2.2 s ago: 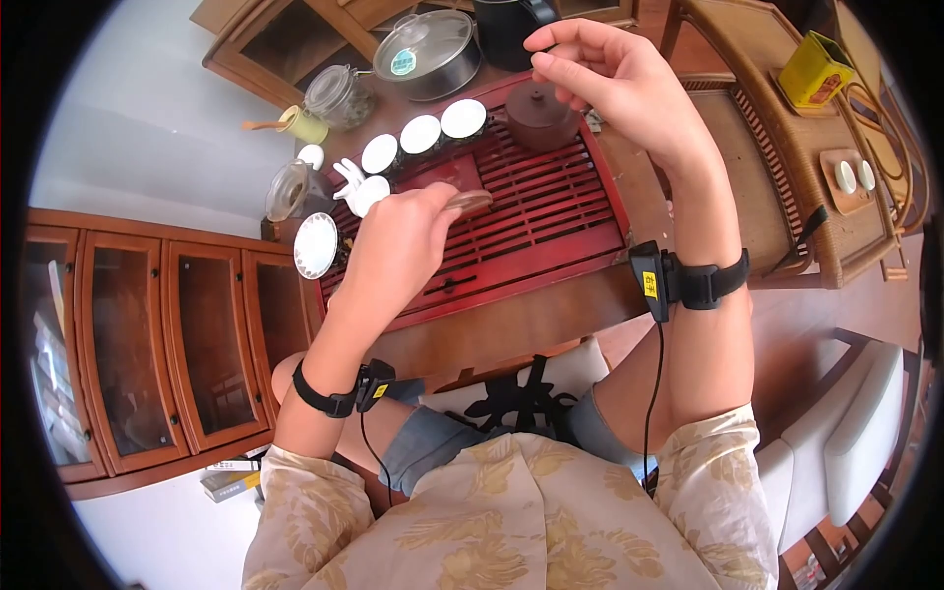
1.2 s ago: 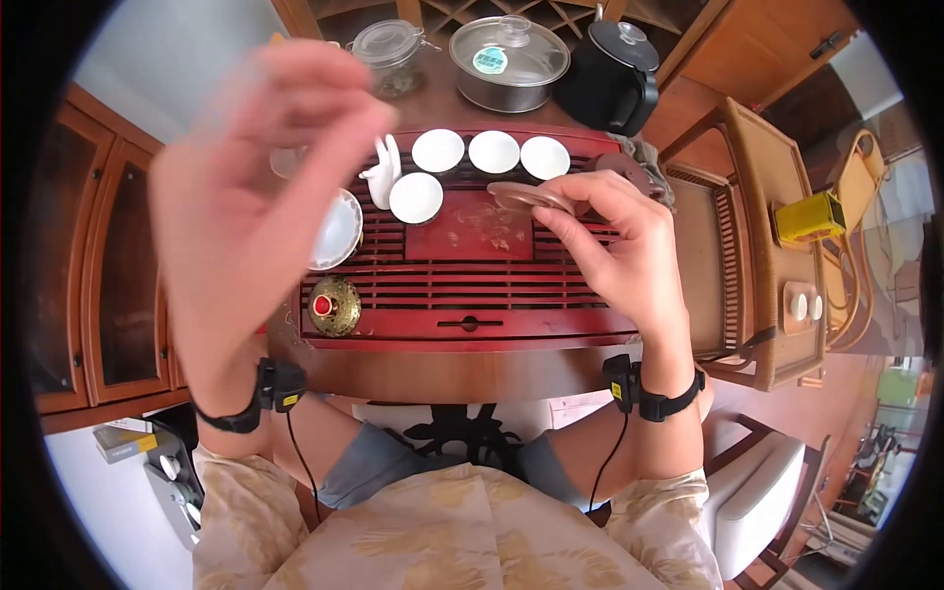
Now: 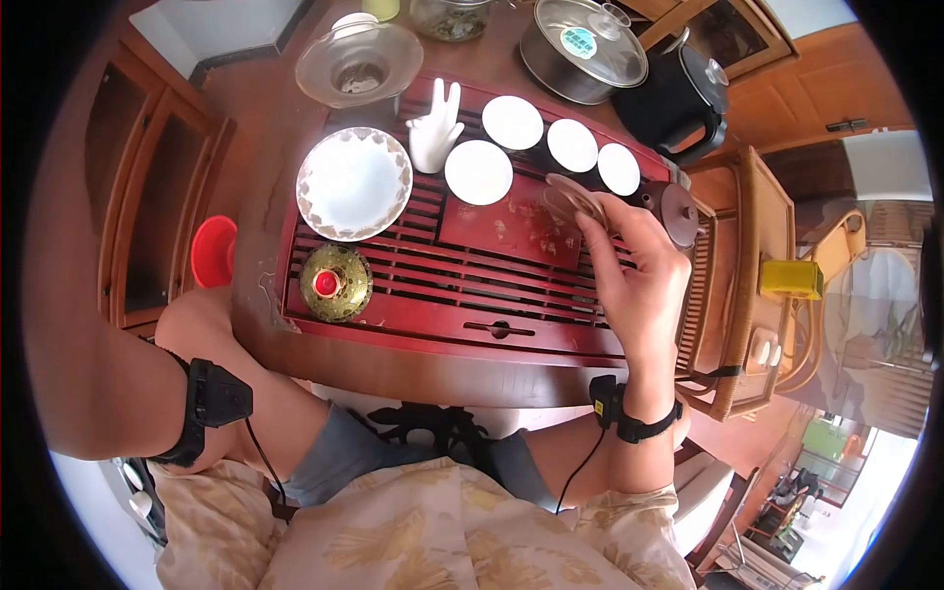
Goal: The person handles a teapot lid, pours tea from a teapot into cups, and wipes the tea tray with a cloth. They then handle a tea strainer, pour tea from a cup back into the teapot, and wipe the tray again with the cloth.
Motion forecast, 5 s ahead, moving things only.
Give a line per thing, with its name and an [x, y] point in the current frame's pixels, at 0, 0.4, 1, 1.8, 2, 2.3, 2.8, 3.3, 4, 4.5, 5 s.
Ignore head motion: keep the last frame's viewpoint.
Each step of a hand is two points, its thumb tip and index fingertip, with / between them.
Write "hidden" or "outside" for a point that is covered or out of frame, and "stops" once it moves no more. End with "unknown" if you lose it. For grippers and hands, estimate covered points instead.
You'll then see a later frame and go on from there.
stack of brown coasters: [575, 202] [572, 226] [595, 210] [597, 238] [585, 198] [555, 202] [560, 223] [563, 219] [584, 220] [589, 221] [576, 242]
right hand: [584, 223]/[587, 199] [587, 242]/[591, 217] [602, 232]/[610, 208] [608, 244]/[613, 222] [599, 220]/[611, 198] [571, 222]/[578, 197] [577, 237]/[582, 211] [579, 237]/[586, 212] [595, 235]/[601, 209] [604, 236]/[609, 212] [591, 255]/[595, 232]

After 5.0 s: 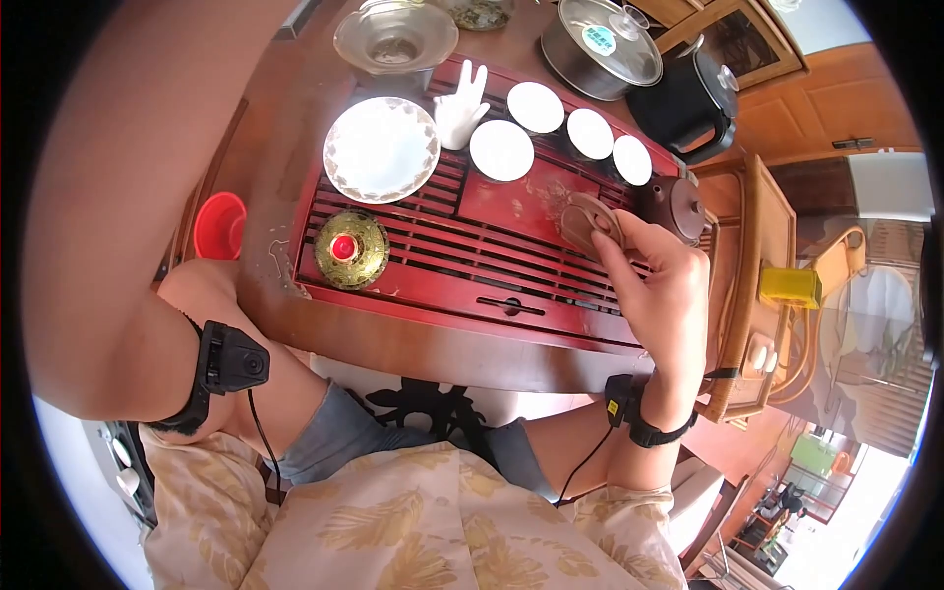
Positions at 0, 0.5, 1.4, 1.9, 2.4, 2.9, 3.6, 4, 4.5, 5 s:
stack of brown coasters: [590, 224] [588, 184] [565, 194] [586, 185] [568, 212] [596, 176] [598, 184] [568, 203] [600, 198] [573, 202]
left hand: outside outside outside [484, 14]/[469, 1] [499, 26]/[482, 11] [543, 44]/[523, 26] [523, 65]/[508, 50] [638, 73]/[619, 57] outside unknown
right hand: [604, 238]/[608, 216] [594, 206]/[605, 182] [579, 213]/[582, 186] [599, 206]/[603, 180] [587, 225]/[588, 196] [610, 203]/[611, 173] [609, 210]/[612, 180] [587, 219]/[580, 185] [615, 221]/[614, 189] [594, 225]/[591, 196]

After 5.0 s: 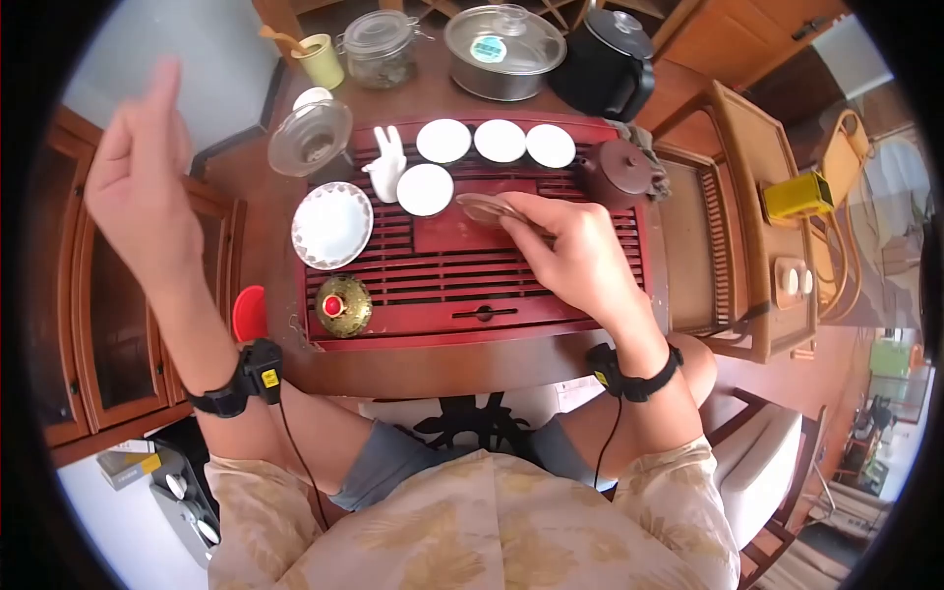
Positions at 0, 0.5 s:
stack of brown coasters: [490, 209] [520, 182]
right hand: [515, 221]/[505, 197] [543, 198]/[539, 174]

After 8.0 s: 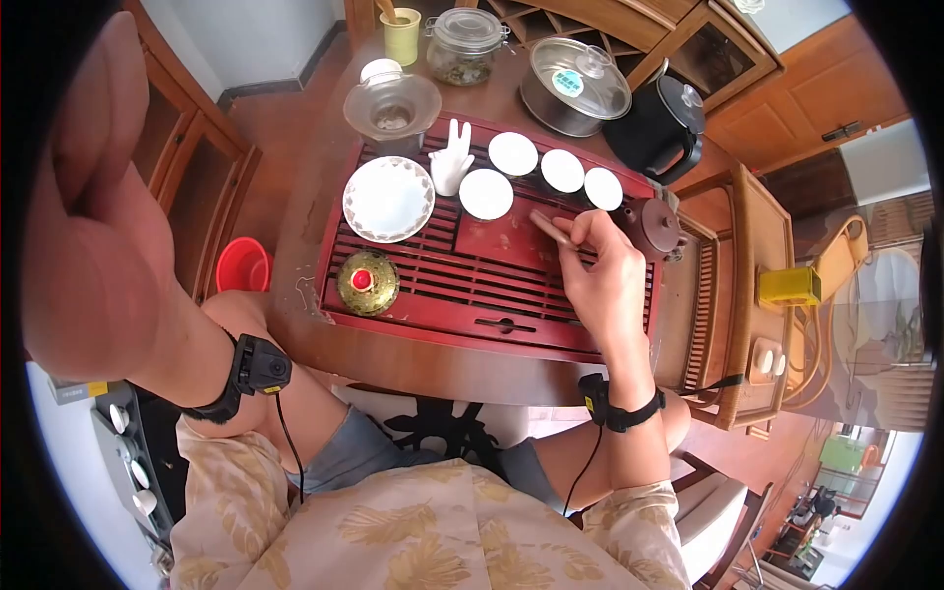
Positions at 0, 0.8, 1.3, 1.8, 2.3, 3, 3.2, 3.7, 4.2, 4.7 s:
stack of brown coasters: [552, 229] [553, 269] [563, 223] [585, 241] [552, 268] [615, 246] [625, 244] [644, 250] [610, 312] [604, 313]
small white teacup: [485, 195] [485, 195] [485, 195] [485, 195] [485, 195] [488, 195] [481, 192] [517, 217] [560, 259] [560, 257]
right hand: [569, 241]/[579, 234] [570, 276]/[580, 265] [574, 236]/[577, 212] [585, 253]/[588, 228] [569, 276]/[566, 264] [626, 258]/[632, 252] [637, 256]/[643, 251] [648, 263]/[656, 243] [624, 317]/[619, 286] [624, 320]/[628, 296]

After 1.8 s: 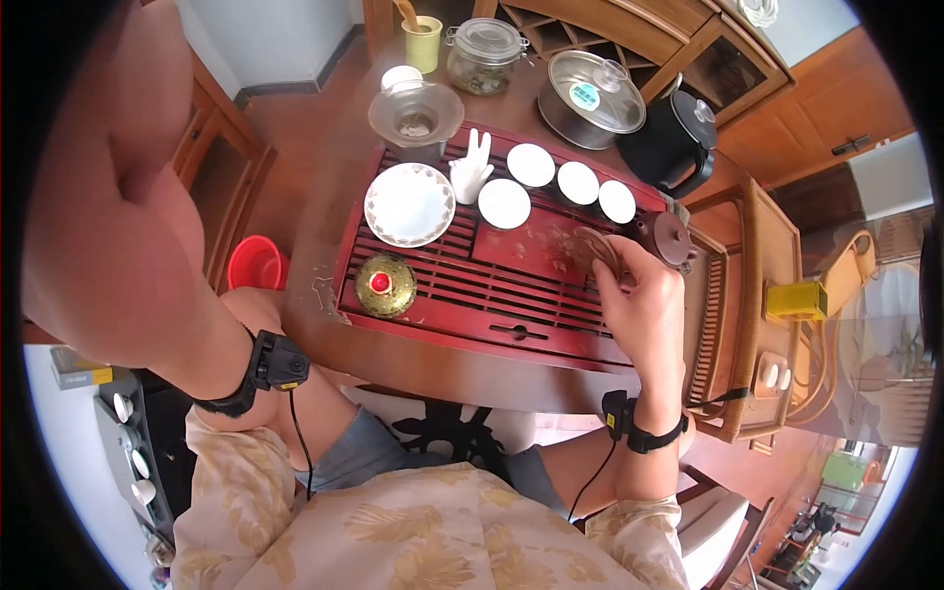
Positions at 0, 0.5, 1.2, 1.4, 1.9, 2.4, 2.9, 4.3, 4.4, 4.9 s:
stack of brown coasters: [599, 252] [573, 278] [650, 269] [662, 269] [679, 276] [636, 331] [631, 333] [554, 128] [546, 124] [540, 129]
small white teacup: [503, 204] [503, 204] [506, 205] [499, 201] [533, 227] [574, 269] stops
left hand: [82, 132]/[100, 110] [351, 6]/[327, 86] [515, 244]/[527, 183] [510, 239]/[520, 181] [550, 260]/[557, 205] [579, 304]/[595, 255] [590, 290]/[590, 238] outside/[127, 99] [160, 3]/[111, 105] unknown
right hand: [599, 264]/[602, 239] [582, 286]/[580, 275] [638, 270]/[644, 264] [648, 268]/[654, 263] [659, 275]/[667, 256] [633, 328]/[629, 297] [633, 331]/[638, 307] [572, 143]/[572, 134] stops

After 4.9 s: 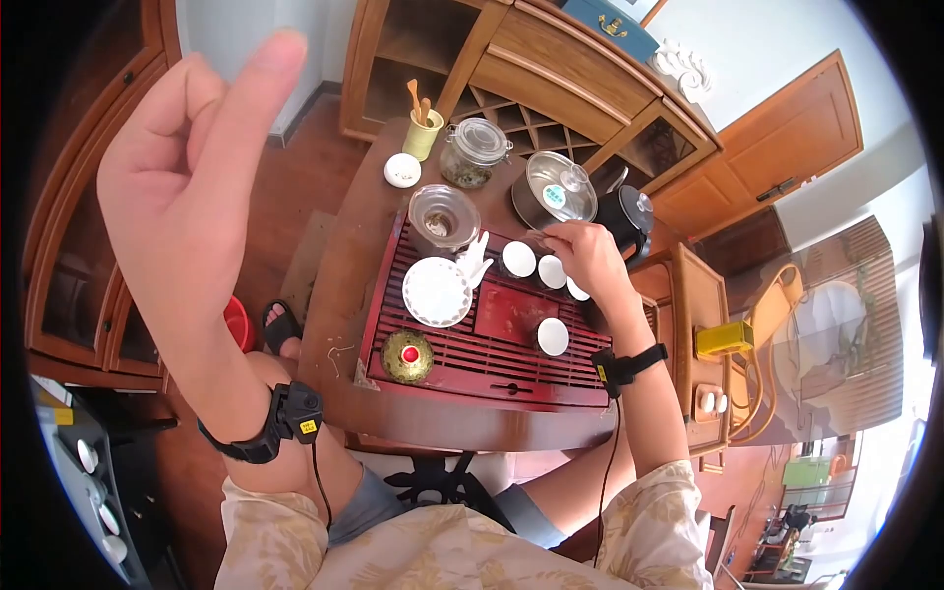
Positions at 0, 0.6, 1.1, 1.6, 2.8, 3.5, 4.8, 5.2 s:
small white teacup: [577, 288] [577, 288] [577, 288] [577, 288] [577, 288] [577, 288] [579, 283] [611, 301]
brown clay teapot: [605, 306] [605, 306] [605, 306] [605, 306] [599, 342] [587, 360] stops
brown clay teapot lid: [629, 310] [629, 310] [629, 310] [629, 310] [629, 310] [598, 357] hidden hidden
left hand: [277, 67]/[214, 170] [284, 70]/[210, 170] [302, 74]/[212, 181] [296, 78]/[224, 176] [298, 82]/[268, 143] [304, 77]/[248, 164] [314, 77]/[242, 169] [309, 84]/[258, 158]
right hand: [548, 242]/[547, 234] [543, 240]/[541, 231] [548, 243]/[545, 232] [560, 245]/[559, 228] [619, 366]/[625, 343] [601, 361]/[608, 349] [567, 300]/[585, 271] [596, 318]/[613, 289]

